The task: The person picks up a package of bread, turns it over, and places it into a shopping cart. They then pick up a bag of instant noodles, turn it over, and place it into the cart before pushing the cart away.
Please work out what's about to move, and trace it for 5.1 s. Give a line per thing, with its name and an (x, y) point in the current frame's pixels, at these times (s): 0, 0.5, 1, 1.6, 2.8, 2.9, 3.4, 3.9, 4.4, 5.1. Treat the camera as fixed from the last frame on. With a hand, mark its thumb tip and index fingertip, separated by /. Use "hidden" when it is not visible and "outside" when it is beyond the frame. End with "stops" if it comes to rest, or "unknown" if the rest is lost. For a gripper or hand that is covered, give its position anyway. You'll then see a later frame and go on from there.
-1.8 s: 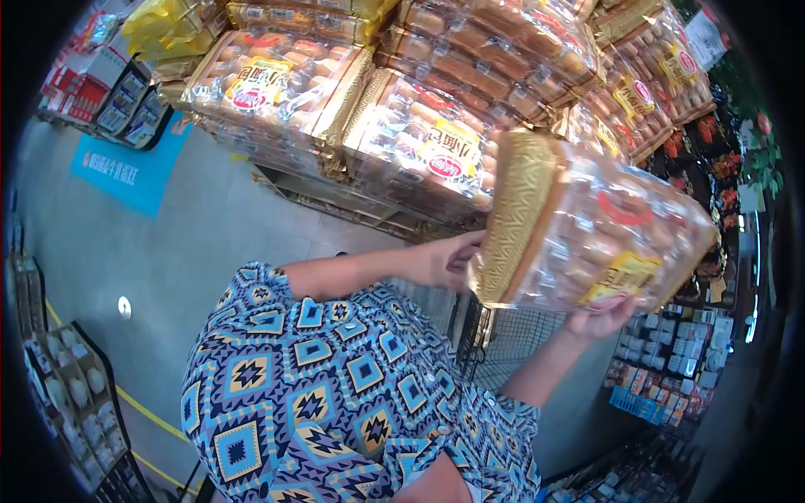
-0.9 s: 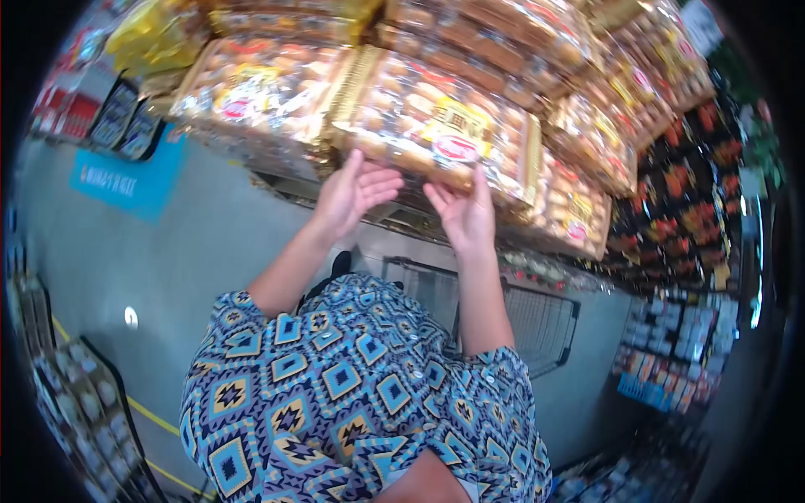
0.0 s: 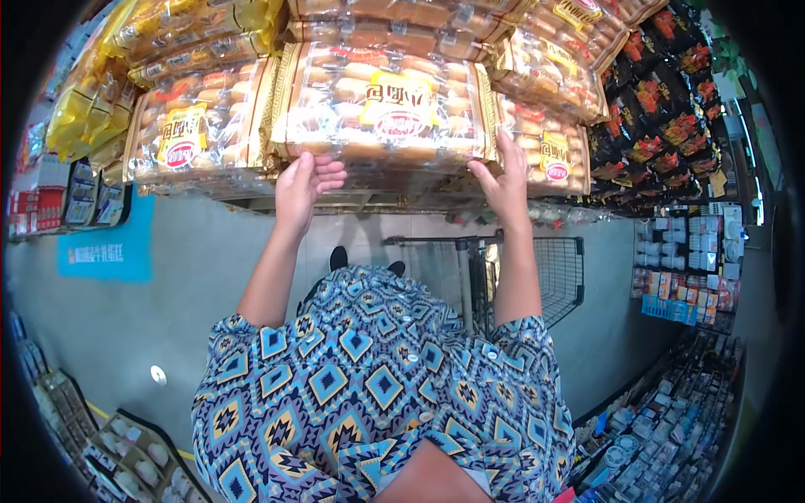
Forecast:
gold-edged package of bread rolls: (384, 107) (321, 94) stops
gold-edged package of bread rolls: (492, 267) (492, 267) (492, 267) (492, 267) (492, 255) (488, 256) (490, 257) (513, 277) (581, 279) (505, 211)
black wire shopping cart: (518, 283) (518, 283) (518, 283) (530, 275) stops
left hand: (305, 153)/(328, 160) (357, 212)/(363, 217) (317, 248)/(315, 251) (379, 243)/(377, 246) (343, 253)/(335, 256) (338, 256)/(332, 259) (330, 261)/(325, 263) (321, 268)/(317, 271) (393, 240)/(389, 241) (467, 213)/(478, 206)
right hand: (474, 162)/(501, 132) (529, 201)/(538, 192) (470, 290)/(487, 282) (474, 281)/(481, 280) (499, 271)/(507, 265) (496, 272)/(503, 265) (493, 269)/(513, 248) (527, 282)/(535, 280) (596, 325)/(592, 316) (545, 307)/(544, 277)

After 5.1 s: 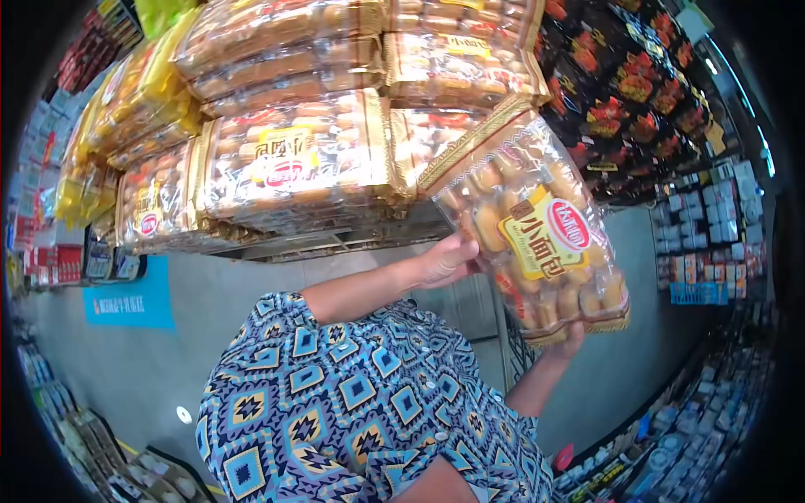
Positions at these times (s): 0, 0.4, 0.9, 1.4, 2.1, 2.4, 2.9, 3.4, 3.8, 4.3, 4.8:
gold-edged package of bread rolls: (535, 226) (526, 281) (600, 244) (514, 153) (515, 146) (509, 141) (511, 143) (514, 143) (511, 148) (524, 148) (523, 149)
left hand: (474, 245)/(500, 227) (488, 282)/(503, 256) (468, 235)/(485, 229) (442, 219)/(454, 206) (446, 203)/(456, 194) (450, 208)/(458, 196) (447, 211)/(457, 199) (456, 215)/(466, 208) (467, 216)/(477, 197) (459, 223)/(470, 215) (454, 213)/(461, 198)
right hand: (578, 327)/(583, 292) (577, 318)/(572, 271) (651, 281)/(649, 245) (567, 182)/(556, 169) (571, 178)/(544, 181) (577, 173)/(579, 168) (580, 167)/(598, 157) (521, 121)/(536, 101) (525, 124)/(543, 99) (584, 173)/(607, 172) (581, 170)/(580, 163)

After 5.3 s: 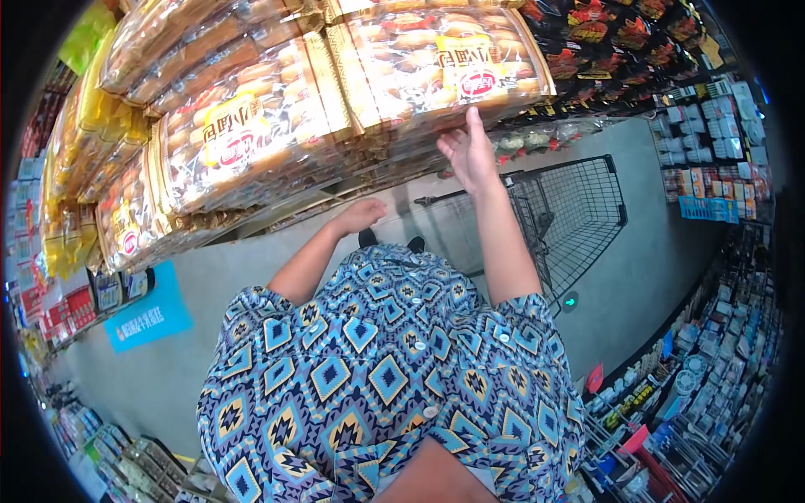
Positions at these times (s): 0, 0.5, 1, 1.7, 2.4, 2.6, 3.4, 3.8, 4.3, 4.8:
gold-edged package of bread rolls: (440, 65) (444, 65) (456, 67) (486, 67) (345, 48) stops
black wire shopping cart: (553, 220) (553, 220) (553, 220) (553, 220) (553, 220) (553, 220) (566, 209) (583, 210) (611, 207) (634, 193)
left hand: (385, 212)/(386, 211) (324, 253)/(323, 260) (344, 228)/(347, 229) (440, 159)/(448, 148) (460, 177)/(465, 164) (487, 181)/(495, 162) (374, 74)/(374, 12) (406, 167)/(408, 151) (344, 235)/(339, 238) (391, 183)/(386, 189)
right hand: (476, 111)/(455, 112) (531, 101)/(510, 104) (516, 111)/(492, 117) (564, 109)/(527, 101) (533, 181)/(542, 181) (513, 217)/(536, 203) (432, 213)/(443, 204) (451, 210)/(459, 202) (513, 212)/(519, 207) (552, 208)/(558, 205)

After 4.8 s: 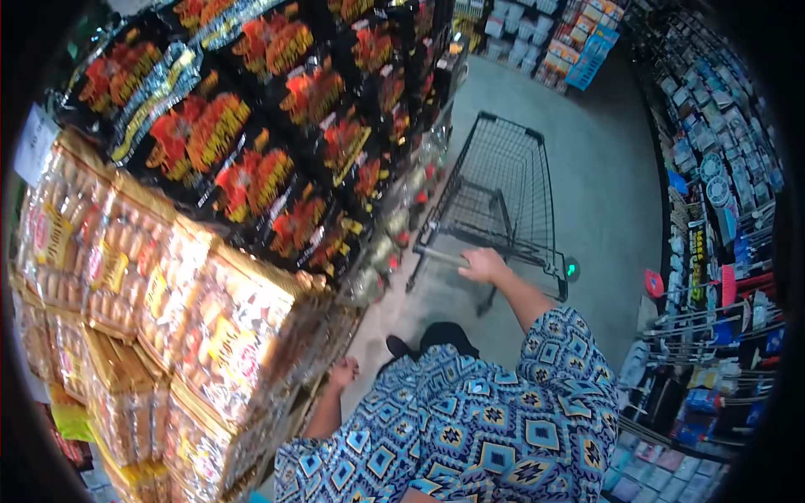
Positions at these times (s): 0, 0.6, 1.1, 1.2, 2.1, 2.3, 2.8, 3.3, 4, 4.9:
black bag of instant noodles: (186, 130) (186, 130) (186, 130) (186, 130) (186, 130) (186, 130) (179, 132) (190, 113) (186, 118) (186, 125)
black wire shopping cart: (497, 195) (503, 165) (498, 148) (496, 148) (434, 204) stops
left hand: (353, 357)/(355, 362) (368, 340)/(371, 345) (385, 312)/(387, 315) (383, 327)/(384, 332) (363, 334)/(366, 342) (361, 335)/(368, 345) (379, 343)/(388, 348) (381, 340)/(391, 346) (386, 346)/(395, 353) (380, 329)/(387, 335)
right hand: (460, 272)/(465, 260) (453, 240)/(458, 233) (425, 228)/(426, 229) (426, 229)/(427, 231) (386, 205)/(380, 191) (300, 122)/(279, 107) (173, 92)/(159, 53) (163, 50)/(172, 35) (160, 41)/(162, 44) (157, 50)/(165, 51)

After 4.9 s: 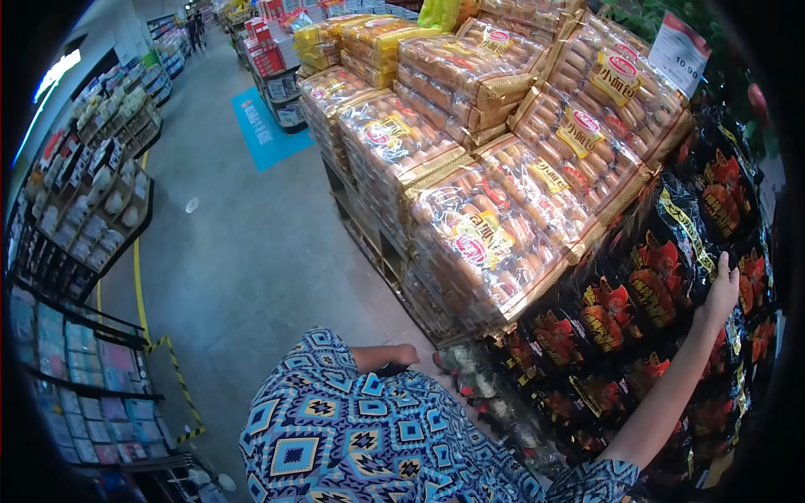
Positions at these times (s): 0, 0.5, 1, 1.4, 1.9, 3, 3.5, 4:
black bag of instant noodles: (664, 267) (693, 274) (543, 409) (520, 395) (525, 392) (521, 394) (521, 403) (536, 424)
left hand: (421, 362)/(410, 364) (520, 374)/(527, 376) (525, 356)/(544, 373) (512, 339)/(535, 361) (502, 345)/(520, 369) (512, 349)/(528, 374) (524, 363)/(538, 380) (531, 387)/(537, 405)
right hand: (725, 252)/(722, 256) (751, 299)/(761, 284) (638, 404)/(633, 398) (581, 394)/(584, 385) (587, 393)/(588, 380) (581, 391)/(579, 378) (590, 397)/(577, 393) (631, 410)/(612, 404)

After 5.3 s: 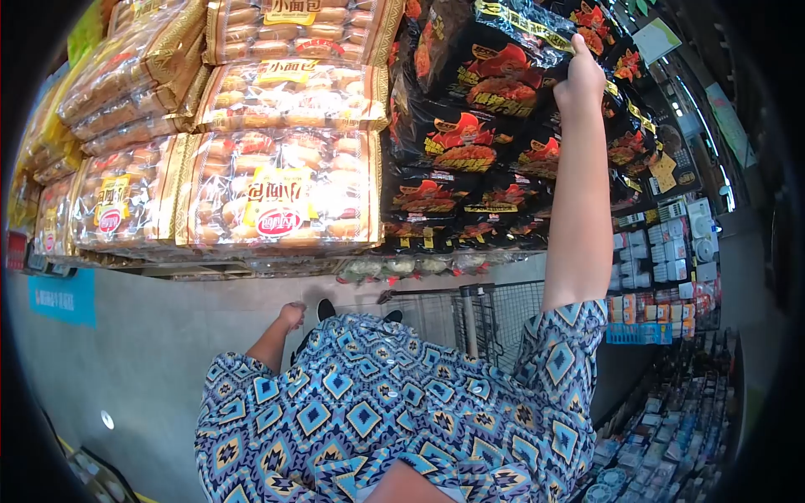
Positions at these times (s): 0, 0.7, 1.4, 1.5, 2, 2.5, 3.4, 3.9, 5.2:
black bag of instant noodles: (497, 57) (504, 75) hidden hidden hidden hidden hidden hidden hidden
black wire shopping cart: (509, 321) (509, 321) (520, 319) (519, 319) (501, 316) (497, 296) (472, 288) (502, 286) (462, 295)
left hand: (305, 306)/(305, 311) (301, 311)/(301, 315) (321, 293)/(319, 297) (324, 289)/(322, 291) (304, 306)/(303, 309) (317, 325)/(317, 329) (299, 324)/(298, 328) (292, 344)/(288, 351) (295, 312)/(294, 316)
right hand: (581, 38)/(571, 41) (527, 101)/(551, 83) (489, 316)/(482, 318) (483, 317)/(474, 319) (457, 308)/(473, 300) (442, 292)/(461, 283) (427, 284)/(437, 278) (469, 284)/(474, 283) (419, 298)/(426, 297)

